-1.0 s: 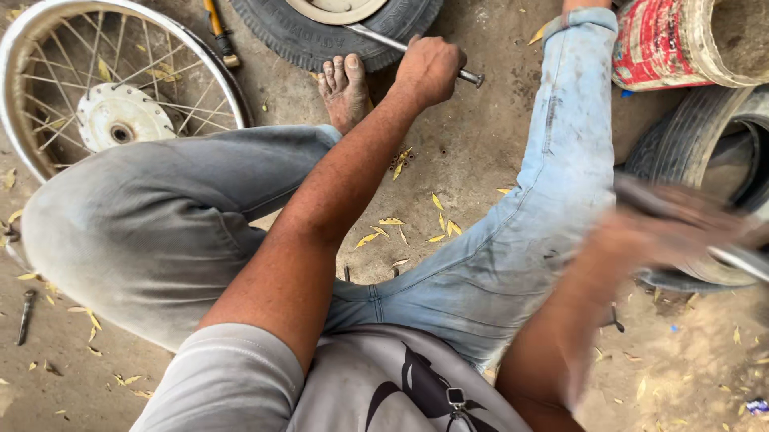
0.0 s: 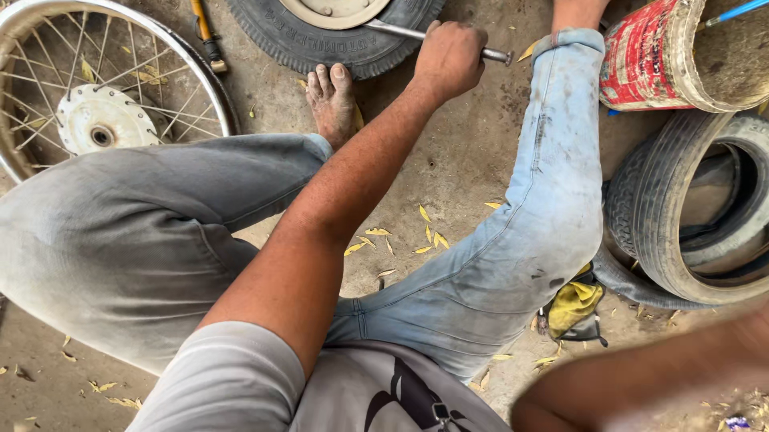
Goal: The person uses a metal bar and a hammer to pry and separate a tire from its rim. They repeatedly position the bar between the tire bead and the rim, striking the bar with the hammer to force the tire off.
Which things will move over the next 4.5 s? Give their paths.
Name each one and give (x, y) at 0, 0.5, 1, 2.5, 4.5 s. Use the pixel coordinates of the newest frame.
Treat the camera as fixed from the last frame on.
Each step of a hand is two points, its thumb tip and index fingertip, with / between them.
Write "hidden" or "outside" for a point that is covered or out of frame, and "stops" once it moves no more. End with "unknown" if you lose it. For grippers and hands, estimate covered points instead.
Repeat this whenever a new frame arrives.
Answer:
metal pry bar: (437, 40) (418, 53) (392, 59) (411, 58) (422, 58)
steel hammer: (712, 271) (725, 275) (455, 153) (677, 248) (690, 261)
left hand: (471, 54)/(474, 52) (439, 72)/(449, 73) (375, 57)/(404, 25) (440, 72)/(448, 78) (439, 75)/(442, 77)
right hand: outside outside/(753, 267) (443, 148)/(448, 162) (693, 203)/(689, 218) (594, 166)/(590, 182)

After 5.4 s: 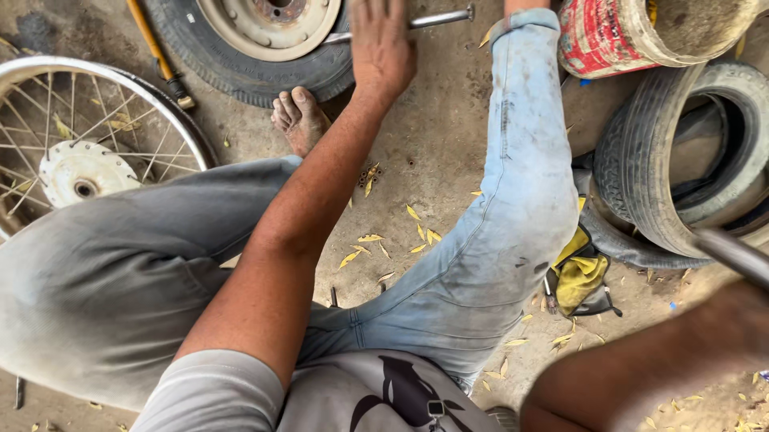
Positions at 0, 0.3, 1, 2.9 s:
metal pry bar: (400, 25) (397, 32) (388, 58) hidden
steel hammer: (671, 165) (669, 149) (665, 191) (441, 114)
left hand: (411, 43)/(390, 2) (435, 27)/(426, 28) (414, 63)/(416, 69) unknown

